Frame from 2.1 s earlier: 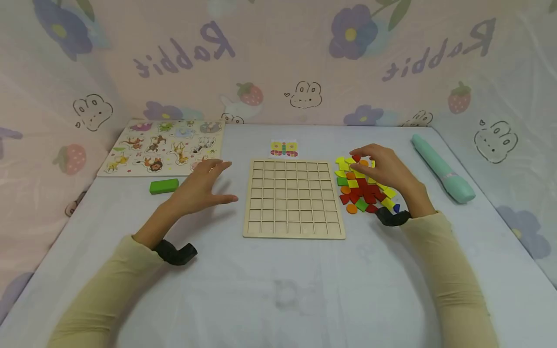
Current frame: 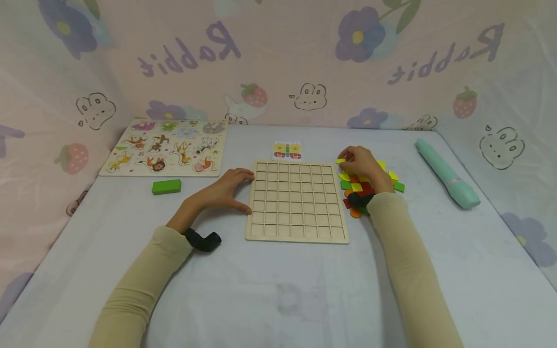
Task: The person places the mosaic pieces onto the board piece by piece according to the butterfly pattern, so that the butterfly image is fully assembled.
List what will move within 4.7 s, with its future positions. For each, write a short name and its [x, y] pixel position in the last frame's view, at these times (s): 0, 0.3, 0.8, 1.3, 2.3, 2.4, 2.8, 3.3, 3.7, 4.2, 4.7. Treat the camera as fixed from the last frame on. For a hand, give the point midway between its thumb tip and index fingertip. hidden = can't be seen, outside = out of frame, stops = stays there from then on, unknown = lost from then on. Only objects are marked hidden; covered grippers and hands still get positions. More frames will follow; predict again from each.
yellow rounded mosaic piece: [341, 161] [334, 157] [278, 164] [262, 175] stops
yellow square mosaic piece: [348, 170] [348, 170] [348, 170] [348, 170] [348, 170] [348, 170] [348, 170] [347, 170] [347, 169] [302, 161] [273, 173]
right hand: [344, 162] [336, 157] [281, 166] [263, 175] [304, 162] [319, 161] [354, 165] [351, 170] [349, 170] [304, 163] [273, 175]

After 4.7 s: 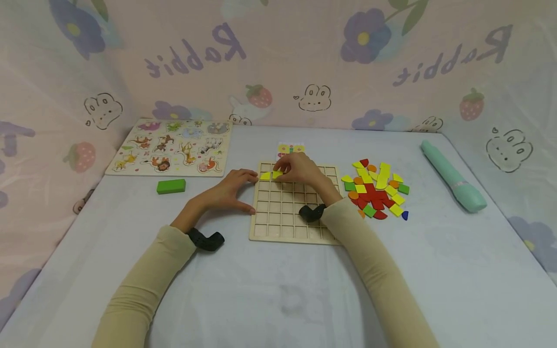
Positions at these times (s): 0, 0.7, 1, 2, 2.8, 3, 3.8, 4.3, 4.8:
yellow quarter-circle mosaic piece: [357, 164] [357, 164] [357, 164] [355, 166] [345, 165] [346, 164] [347, 163] [308, 165] [287, 175]
right hand: [277, 175] [276, 175] [301, 165] [361, 165] [347, 164] [350, 161] [349, 163] [310, 167] [287, 176]

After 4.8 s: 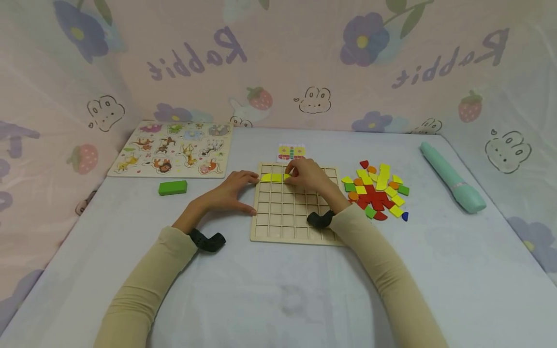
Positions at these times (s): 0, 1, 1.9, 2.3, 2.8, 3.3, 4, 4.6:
orange round mosaic piece: [372, 170] [372, 170] [372, 170] [370, 169] [327, 160] [300, 175] stops
right hand: [288, 178] [346, 160] [374, 168] [373, 168] [329, 162] [301, 178] [299, 178] [348, 163]

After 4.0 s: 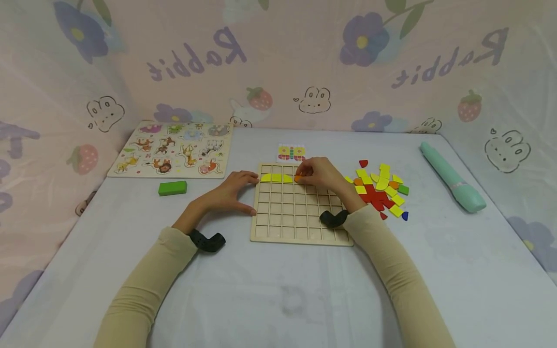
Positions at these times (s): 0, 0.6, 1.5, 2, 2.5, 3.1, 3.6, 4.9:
yellow quarter-circle mosaic piece: [347, 180] [347, 180] [347, 180] [347, 177] [347, 175] [346, 173] [349, 173] [311, 178]
right hand: [299, 178] [347, 163] [350, 173] [351, 176] [349, 176] [347, 172] [351, 173] [313, 180]

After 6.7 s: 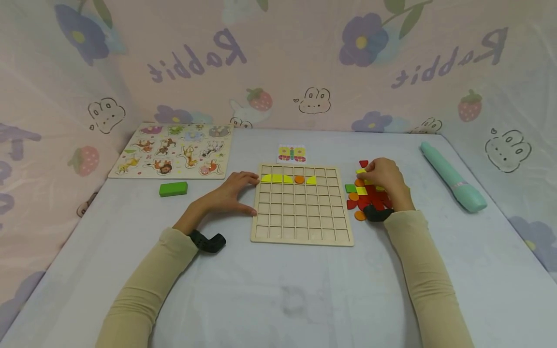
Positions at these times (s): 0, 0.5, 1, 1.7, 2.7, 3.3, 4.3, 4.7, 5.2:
yellow square mosaic piece: [362, 172] [338, 168] [321, 177] stops
yellow rounded mosaic piece: [374, 176] [374, 176] [374, 176] [374, 176] [374, 176] [374, 176] [342, 175] [332, 179] [332, 181]
right hand: [367, 175] [342, 171] [325, 179] [325, 181] [377, 169] [377, 172] [345, 177] [334, 181] [336, 178]

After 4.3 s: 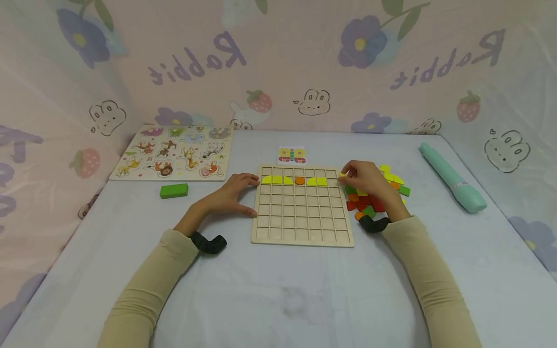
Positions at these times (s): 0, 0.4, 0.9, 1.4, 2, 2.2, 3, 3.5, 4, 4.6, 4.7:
yellow rounded mosaic piece: [342, 176] [332, 180] stops
yellow square mosaic piece: [366, 181] [366, 181] [366, 181] [366, 181] [366, 181] [366, 181] [368, 177] [339, 165] [271, 178] [265, 187] [265, 188]
right hand: [345, 177] [334, 182] [335, 179] [335, 182] [382, 171] [376, 178] [371, 178] [342, 167] [274, 180] [265, 188] [265, 189]

